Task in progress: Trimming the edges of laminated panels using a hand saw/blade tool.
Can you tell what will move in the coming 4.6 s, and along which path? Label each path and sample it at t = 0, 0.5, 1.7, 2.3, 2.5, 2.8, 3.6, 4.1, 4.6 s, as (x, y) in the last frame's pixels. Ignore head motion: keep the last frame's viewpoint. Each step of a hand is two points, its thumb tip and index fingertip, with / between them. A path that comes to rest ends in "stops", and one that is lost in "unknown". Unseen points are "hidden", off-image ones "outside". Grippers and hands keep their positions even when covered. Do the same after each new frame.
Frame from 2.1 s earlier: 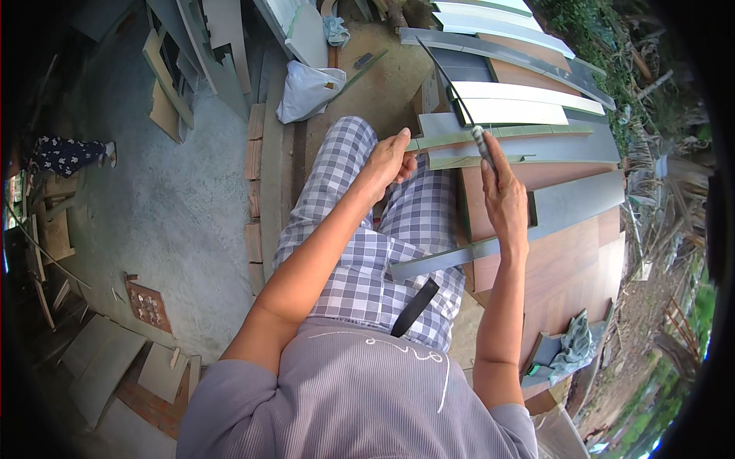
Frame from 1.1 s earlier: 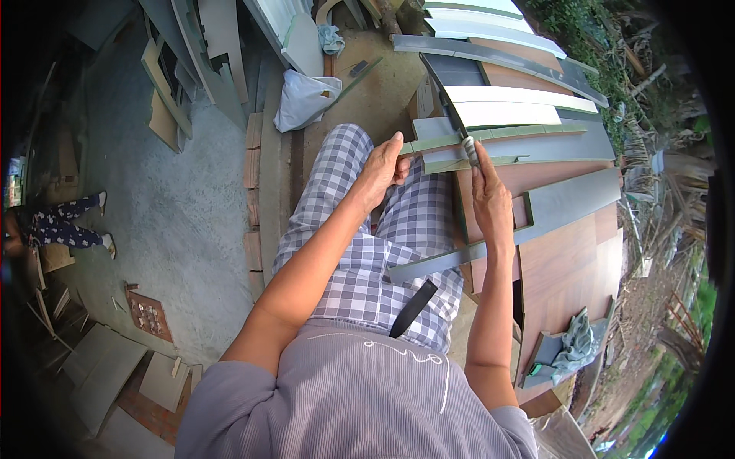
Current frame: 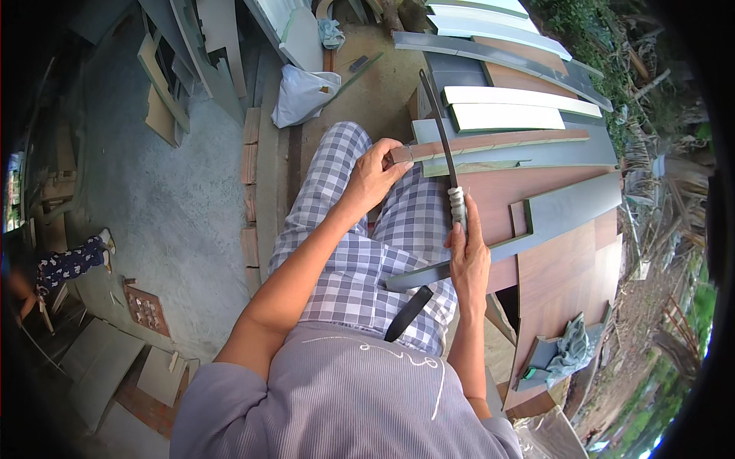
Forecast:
narrow green-edged laminated strip with cut marks: (494, 141) (497, 140) (511, 152) (502, 137) stops
left hand: (412, 163)/(400, 151) (403, 143)/(404, 171) (429, 168)/(422, 154) (426, 158)/(416, 149) (422, 153)/(413, 143) stops
right hand: (457, 226)/(471, 196) (452, 228)/(462, 195) (459, 223)/(461, 189) (462, 236)/(463, 203) (461, 231)/(462, 196) (456, 230)/(457, 195) (454, 222)/(455, 187) (456, 225)/(456, 189) (454, 216)/(454, 183)

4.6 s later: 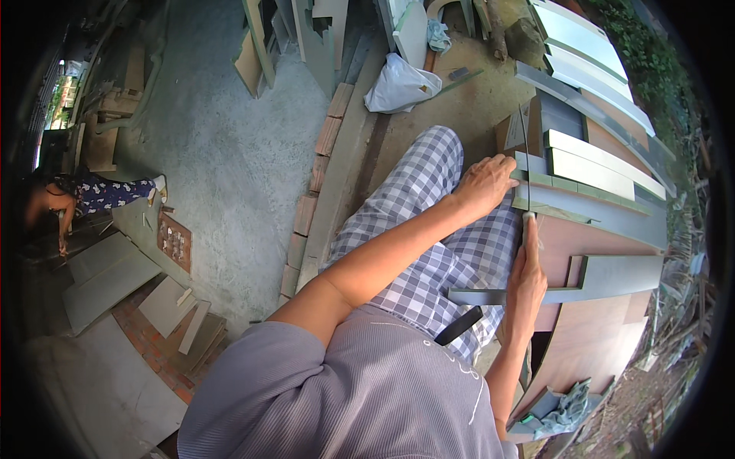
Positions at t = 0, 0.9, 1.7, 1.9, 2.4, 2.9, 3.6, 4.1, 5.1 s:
hand saw blade with wrapped handle: (529, 194) (524, 224) (531, 185) (539, 157) (527, 213) (525, 213) (527, 181) (527, 190) (526, 161)
right hand: (525, 250)/(536, 219) (516, 279)/(531, 247) (523, 239)/(537, 209) (539, 215)/(551, 186) (517, 268)/(531, 240) (514, 267)/(525, 241) (521, 241)/(533, 208) (521, 248)/(533, 215) (520, 229)/(533, 197)

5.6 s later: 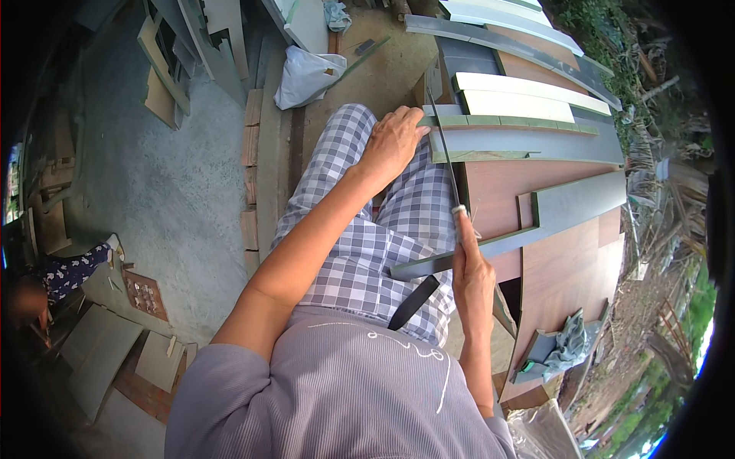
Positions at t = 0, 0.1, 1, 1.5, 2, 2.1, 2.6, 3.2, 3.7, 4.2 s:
hand saw blade with wrapped handle: (454, 185) (447, 152) (443, 133) (453, 187) (440, 109) (438, 118) (450, 170) (452, 183) (442, 119) (453, 198)
right hand: (461, 247)/(468, 209) (458, 217)/(460, 177) (451, 194)/(452, 156) (460, 247)/(466, 209) (448, 164)/(451, 128) (449, 178)/(451, 140) (460, 236)/(464, 197) (459, 249)/(464, 209) (449, 181)/(451, 143) (457, 261)/(465, 225)

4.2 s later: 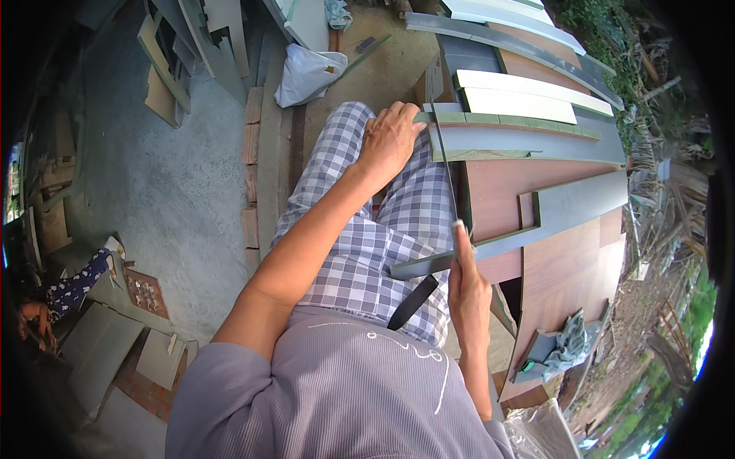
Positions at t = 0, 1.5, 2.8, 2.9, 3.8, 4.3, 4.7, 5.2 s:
hand saw blade with wrapped handle: (452, 197) (434, 119) (444, 167) (435, 128) (483, 173) (472, 182) (464, 141) (472, 183)
narrow green-edged laminated strip with cut marks: (512, 120) (509, 119) (507, 119) (509, 122) (507, 122) (496, 121) stops
left hand: (420, 126)/(413, 116) (417, 126)/(413, 115) (416, 128)/(411, 116) (418, 131)/(414, 119) (420, 133)/(413, 114) (448, 132)/(444, 115) stops
right hand: (457, 260)/(465, 224) (444, 181)/(448, 143) (448, 231)/(455, 193) (443, 191)/(448, 154) (480, 236)/(494, 201) (474, 244)/(487, 208) (472, 201)/(482, 165) (477, 247)/(488, 210)

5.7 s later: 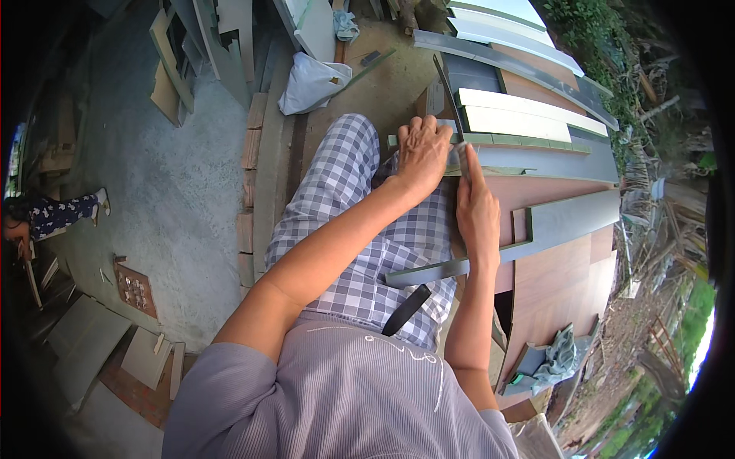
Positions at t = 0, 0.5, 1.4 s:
hand saw blade with wrapped handle: (458, 125) (472, 212) (466, 210)
right hand: (466, 185)/(473, 151) (471, 270)/(484, 235) (469, 274)/(480, 235)

